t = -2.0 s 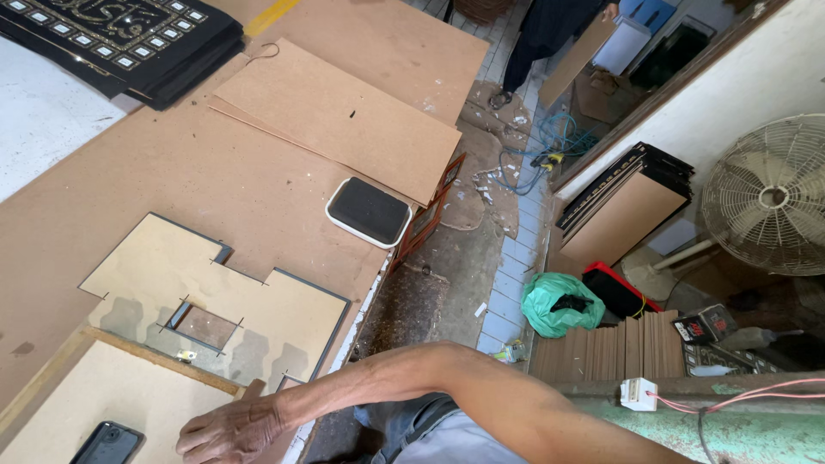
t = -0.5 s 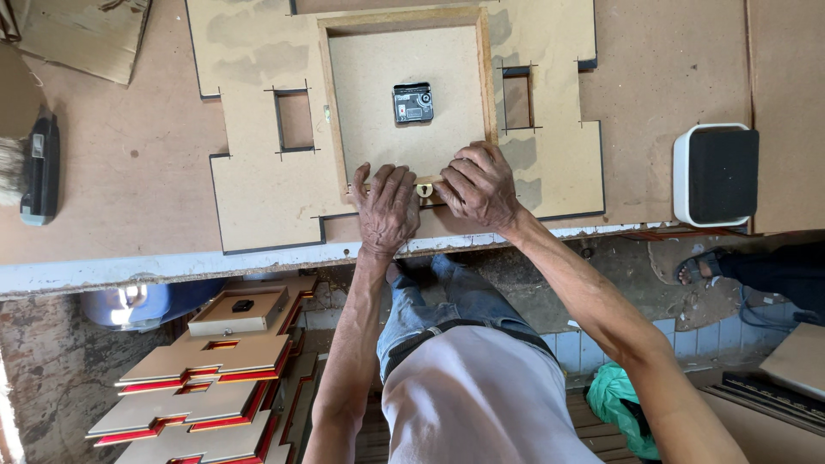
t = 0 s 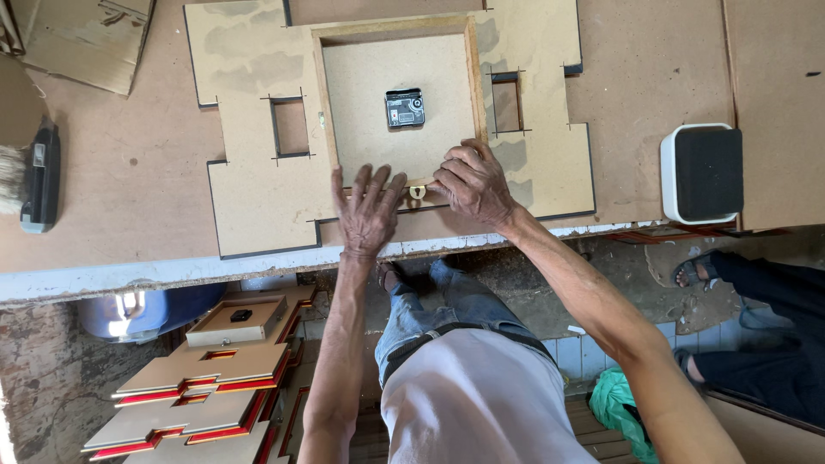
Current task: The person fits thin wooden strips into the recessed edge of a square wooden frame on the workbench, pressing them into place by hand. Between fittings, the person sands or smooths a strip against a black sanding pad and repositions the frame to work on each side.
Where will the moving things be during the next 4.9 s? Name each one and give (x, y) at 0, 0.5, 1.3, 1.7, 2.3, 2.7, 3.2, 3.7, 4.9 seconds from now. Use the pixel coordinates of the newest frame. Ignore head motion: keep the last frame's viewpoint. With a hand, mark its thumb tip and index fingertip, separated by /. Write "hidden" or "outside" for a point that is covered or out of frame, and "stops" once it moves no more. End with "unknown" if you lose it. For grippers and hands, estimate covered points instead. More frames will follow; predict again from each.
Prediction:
left hand: (401, 189)/(397, 173) (356, 213)/(358, 195) (370, 235)/(349, 209) (431, 234)/(411, 201) (444, 232)/(429, 214) (479, 190)/(474, 169) (474, 171)/(467, 162) (460, 168)/(459, 155) (363, 195)/(354, 177)
right hand: (427, 185)/(436, 176) (454, 214)/(449, 202) (510, 220)/(511, 189) (507, 219)/(513, 192) (490, 222)/(492, 199) (490, 193)/(489, 180) (494, 201)/(495, 184) (461, 211)/(476, 177) (479, 177)/(482, 162)

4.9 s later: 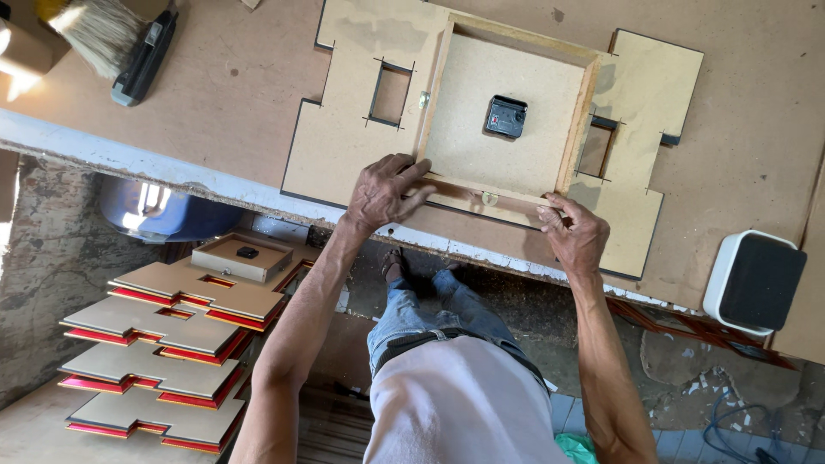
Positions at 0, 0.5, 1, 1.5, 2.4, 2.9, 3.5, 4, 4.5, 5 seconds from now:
wooden clock frame with notched backing board: (503, 119) (503, 119) (505, 119) (542, 132) (521, 97) (543, 103) stops
curled thin brown strip: hidden hidden hidden hidden hidden hidden hidden (496, 279) (593, 368) (578, 348)
left hand: (430, 186)/(426, 166) (413, 180)/(430, 160) (417, 178)/(423, 165) (453, 104)/(463, 97) (447, 138)/(430, 104) outside outside (461, 262)/(474, 257) (578, 329)/(575, 330) (560, 318)/(563, 314)
right hand: (541, 209)/(548, 196) (545, 207)/(550, 193) (535, 209)/(545, 195) (504, 221)/(521, 208) (560, 251)/(590, 228) (545, 222)/(571, 197) (500, 237)/(517, 209) (526, 311)/(542, 288) (604, 380)/(608, 361) (587, 362)/(598, 350)

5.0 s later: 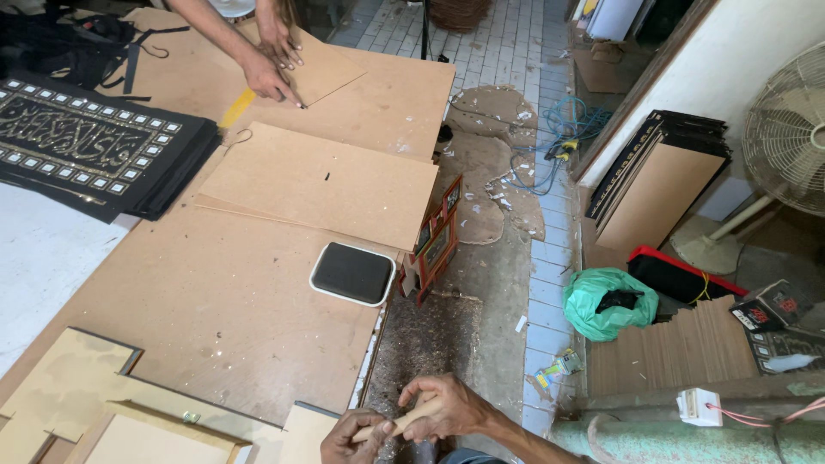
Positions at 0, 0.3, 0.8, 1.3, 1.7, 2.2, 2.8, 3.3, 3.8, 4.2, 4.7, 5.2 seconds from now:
curled thin brown strip: (410, 416) (406, 418) (385, 417) (388, 402) (373, 385) (374, 402) (401, 420) (430, 414) (453, 377) (442, 368) (421, 380) (455, 380)
left hand: (388, 423)/(385, 417) (386, 420)/(385, 398) (369, 419)/(375, 374) (367, 379)/(378, 363) (349, 368)/(365, 350) (359, 369)/(387, 373) (397, 433)/(386, 402) (443, 433)/(411, 390) (468, 407)/(428, 352) (459, 398)/(421, 342) (434, 392)/(406, 348) (444, 383)/(444, 380)
right hand: (410, 430)/(406, 406) (391, 430)/(396, 415) (388, 417)/(374, 399) (382, 384)/(368, 380) (368, 383)/(354, 378) (374, 401)/(366, 382) (402, 440)/(399, 403) (442, 404)/(427, 391) (466, 404)/(441, 351) (463, 395)/(446, 341) (454, 412)/(444, 388) (465, 377)/(461, 363)

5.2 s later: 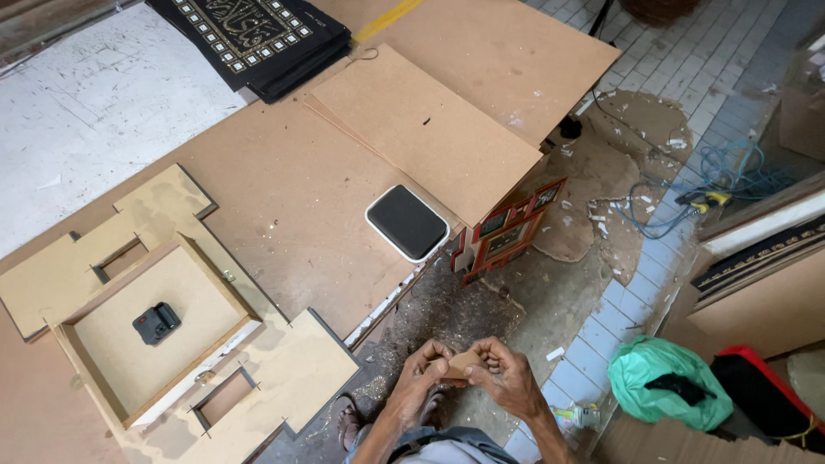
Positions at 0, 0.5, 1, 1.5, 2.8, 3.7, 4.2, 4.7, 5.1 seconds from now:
curled thin brown strip: (460, 366) (444, 331) (418, 255) (425, 251) (406, 231) (413, 239) (395, 219) (400, 225) (400, 229)
left hand: (446, 363)/(450, 361) (445, 334)/(435, 321) (410, 249)/(394, 233) (413, 242)/(401, 228) (404, 229)/(399, 220) (397, 226)/(390, 217) (387, 216)/(384, 200) (438, 299)/(432, 241) (442, 298)/(431, 236)
right hand: (472, 370)/(474, 354) (466, 337)/(473, 329) (430, 268)/(442, 267) (436, 268)/(463, 252) (391, 287)/(409, 228) (423, 312)/(422, 261) (384, 276)/(400, 226) (437, 263)/(450, 243) (440, 268)/(456, 269)

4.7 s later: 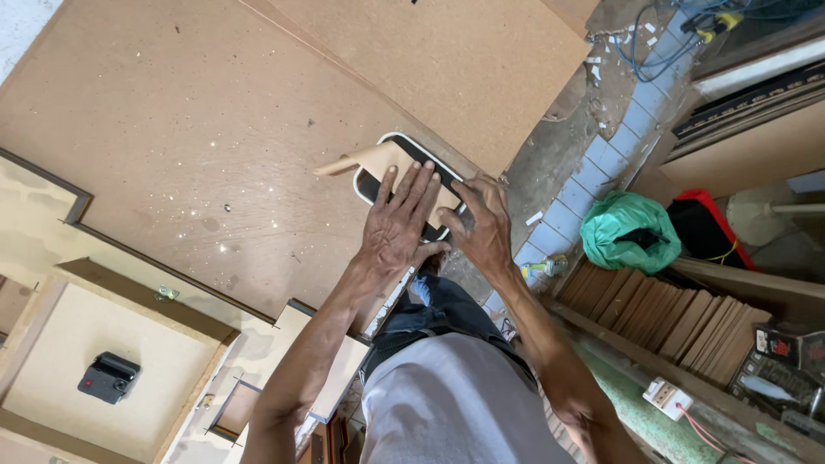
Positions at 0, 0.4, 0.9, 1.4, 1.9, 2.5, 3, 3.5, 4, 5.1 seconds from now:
curled thin brown strip: (387, 162) (385, 162) (381, 156) (422, 186) (443, 207) (461, 220) (473, 234) (478, 241) (472, 247) (500, 255)
left hand: (446, 253)/(433, 181) (449, 248)/(430, 171) (450, 239)/(424, 164) (449, 231)/(415, 157) (437, 232)/(434, 178) (431, 225)/(444, 185) (431, 224)/(438, 189) (433, 234)/(430, 182) (455, 237)/(425, 193) (519, 274)/(524, 236)
right hand: (442, 214)/(457, 186) (443, 211)/(463, 208) (430, 198)/(442, 204) (453, 211)/(454, 210) (486, 246)/(488, 247) (507, 263)/(510, 266) (521, 278)/(525, 278) (518, 280)/(518, 277) (500, 289)/(502, 294) (519, 288)/(531, 286)

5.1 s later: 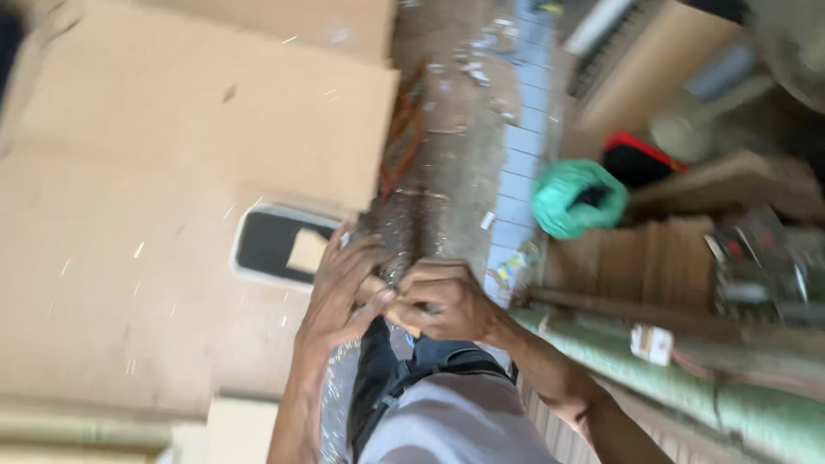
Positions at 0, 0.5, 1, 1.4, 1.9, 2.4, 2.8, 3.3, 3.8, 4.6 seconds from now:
curled thin brown strip: (367, 286) (336, 376) outside outside outside outside outside outside (171, 461) outside
left hand: (393, 296)/(385, 259) (299, 438)/(290, 443) outside outside outside outside outside outside outside outside
right hand: (398, 309)/(408, 303) (354, 338)/(349, 330) (197, 411)/(205, 393) (192, 394)/(192, 384) (200, 389)/(199, 381) (193, 395)/(194, 388) (189, 395)/(191, 388) (195, 394)/(151, 380) outside (180, 424)/(160, 425)

